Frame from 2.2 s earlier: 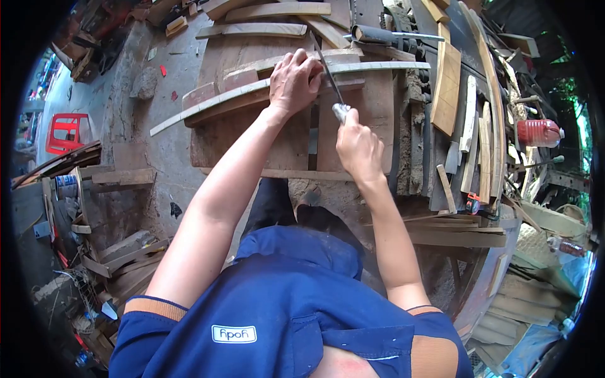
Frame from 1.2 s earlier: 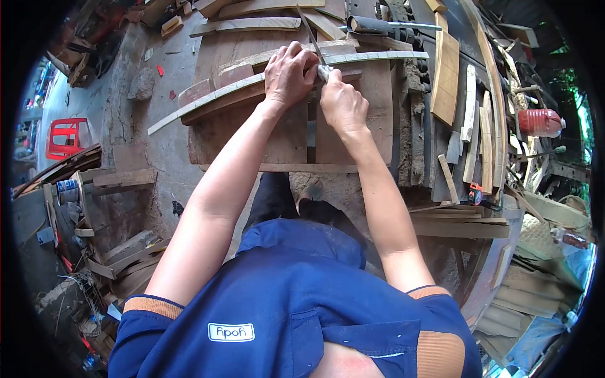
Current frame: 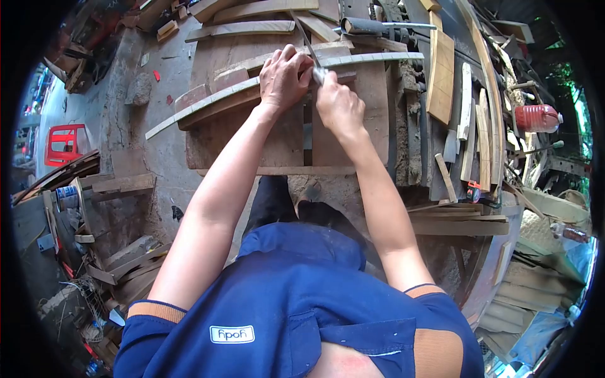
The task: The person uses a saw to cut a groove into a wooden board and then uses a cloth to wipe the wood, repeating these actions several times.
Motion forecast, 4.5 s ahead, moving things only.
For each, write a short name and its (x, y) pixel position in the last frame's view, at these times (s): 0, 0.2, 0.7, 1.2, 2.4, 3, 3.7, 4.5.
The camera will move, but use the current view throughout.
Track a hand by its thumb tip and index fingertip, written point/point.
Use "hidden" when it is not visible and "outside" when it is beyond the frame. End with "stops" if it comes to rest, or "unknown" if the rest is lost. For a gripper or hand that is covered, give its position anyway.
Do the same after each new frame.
hand saw with cloth-wrapped handle: (313, 55) (319, 67) (313, 52) (317, 63) (317, 61) (316, 56) (360, 62) (334, 64)
long thin curved wooden strip with marks: (258, 80) (257, 80) (257, 81) (258, 81) (258, 79) (259, 81) (259, 81) (241, 92)
left hand: (309, 68)/(309, 60) (310, 70)/(309, 62) (311, 71)/(309, 65) (310, 71)/(308, 64) (314, 72)/(311, 65) (313, 70)/(311, 63) (313, 70)/(309, 65) (291, 76)/(290, 69)
right hand: (328, 89)/(332, 86) (333, 101)/(337, 100) (327, 88)/(330, 86) (333, 98)/(337, 97) (327, 92)/(333, 91) (330, 89)/(335, 89) (357, 97)/(364, 98) (338, 101)/(346, 105)

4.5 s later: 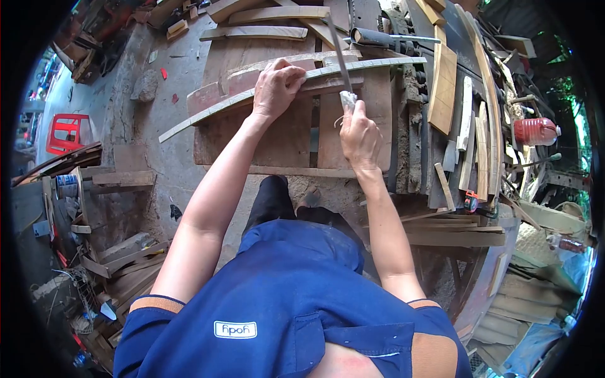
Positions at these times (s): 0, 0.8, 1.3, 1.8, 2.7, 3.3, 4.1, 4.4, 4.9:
hand saw with cloth-wrapped handle: (344, 72) (330, 81) (317, 85) (316, 84) (313, 80) (307, 65) stops
right hand: (346, 107)/(353, 111) (335, 115)/(343, 117) (328, 121)/(335, 121) (329, 121)/(335, 121) (327, 111)/(330, 110) (323, 99)/(325, 96) stops

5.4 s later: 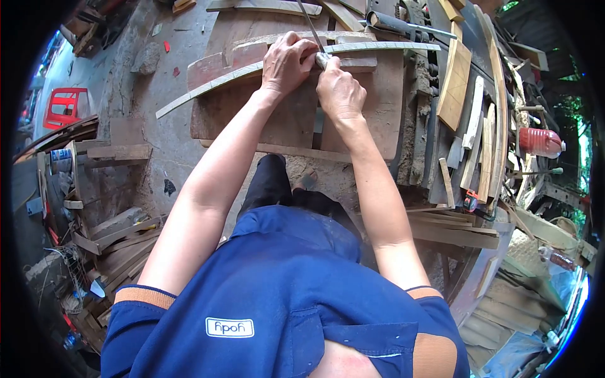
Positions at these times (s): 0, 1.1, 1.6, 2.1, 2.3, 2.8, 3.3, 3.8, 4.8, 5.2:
hand saw with cloth-wrapped handle: (317, 38) (319, 46) (327, 61) (319, 40) (322, 49) (330, 67) (322, 45) (321, 43) (332, 63) (342, 41)
right hand: (329, 72)/(335, 70) (332, 81)/(339, 79) (337, 89)/(342, 87) (328, 72)/(336, 71) (334, 87)/(340, 85) (339, 98)/(345, 93) (334, 82)/(339, 80) (334, 81)/(338, 79) (345, 100)/(351, 101) (351, 87)/(355, 92)

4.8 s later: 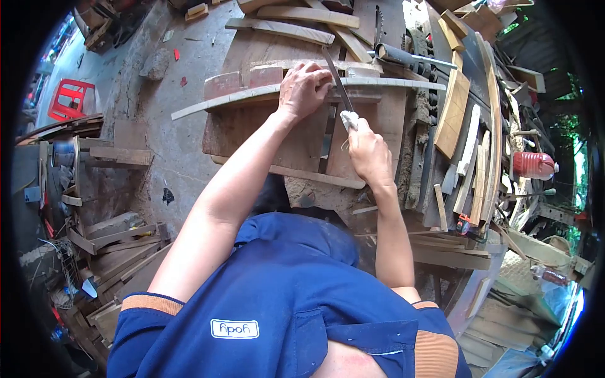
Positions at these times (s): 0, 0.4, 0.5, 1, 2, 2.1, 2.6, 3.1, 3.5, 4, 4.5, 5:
hand saw with cloth-wrapped handle: (343, 94) (354, 75) (398, 63) (376, 82) (390, 95) (389, 96) (384, 93) (384, 93) (362, 84) (363, 87) (363, 86) (349, 84)
long thin curved wooden strip with marks: (277, 88) (276, 89) (276, 88) (289, 77) (283, 77) (281, 76) (284, 78) (288, 78) (287, 82) (279, 83) stops
left hand: (329, 87)/(329, 77) (329, 86)/(329, 79) (330, 86)/(329, 79) (279, 81)/(281, 73) (334, 86)/(339, 78) (332, 85)/(337, 77) (329, 86)/(346, 81) (337, 88)/(356, 80) (342, 87)/(343, 78) (344, 85)/(339, 80) (333, 86)/(335, 79) (332, 87)/(332, 79)
right hand: (352, 131)/(357, 131) (359, 119)/(362, 123) (385, 101)/(385, 101) (376, 117)/(379, 123) (384, 125)/(385, 128) (383, 126)/(386, 128) (379, 122)/(381, 127) (380, 122)/(381, 128) (361, 114)/(366, 120) (361, 117)/(365, 122) (361, 115)/(364, 121) (350, 115)/(355, 120)

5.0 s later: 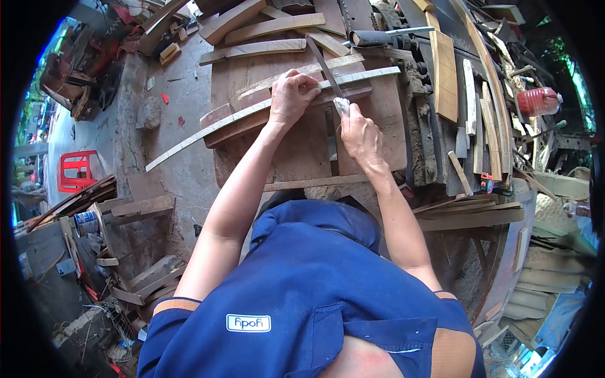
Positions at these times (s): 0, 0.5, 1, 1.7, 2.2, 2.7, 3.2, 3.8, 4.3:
hand saw with cloth-wrapped handle: (334, 83) (336, 84) (338, 85) (335, 87) (339, 93) (336, 86) (336, 83) (357, 42) (356, 78)
long thin curved wooden strip with marks: (268, 103) (269, 102) (273, 101) (276, 100) (277, 99) (277, 99) (276, 97) (277, 97) (287, 96)
left hand: (319, 92)/(316, 84) (323, 89)/(319, 83) (326, 86)/(325, 79) (328, 85)/(324, 80) (328, 85)/(324, 79) (326, 83)/(324, 78) (329, 83)/(324, 79) (327, 84)/(324, 80) (339, 85)/(335, 76)
right hand: (344, 113)/(351, 116) (346, 114)/(353, 116) (348, 118)/(356, 117) (350, 121)/(355, 121) (355, 125)/(358, 122) (352, 120)/(354, 115) (354, 119)/(356, 118) (352, 75)/(360, 74) (364, 108)/(369, 109)

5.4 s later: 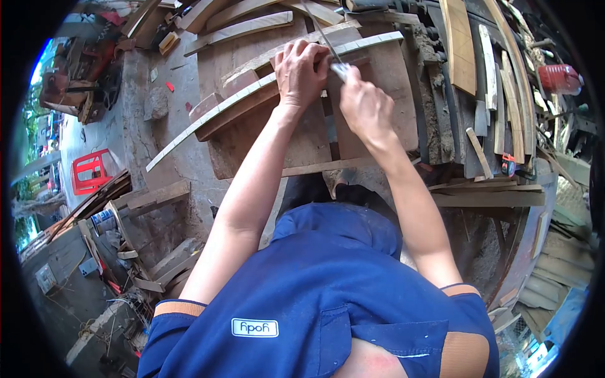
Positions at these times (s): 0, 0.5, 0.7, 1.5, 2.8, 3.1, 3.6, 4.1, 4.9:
hand saw with cloth-wrapped handle: (331, 50) (338, 59) (328, 45) (333, 52) (343, 64) (344, 65) (340, 61) (328, 43) (330, 44)
right hand: (351, 84)/(354, 84) (356, 89)/(358, 88) (350, 79)/(353, 77) (354, 85)/(356, 81) (359, 94)/(361, 90) (359, 93)/(361, 87) (358, 90)/(360, 88) (348, 74)/(351, 70) (351, 78)/(353, 75)

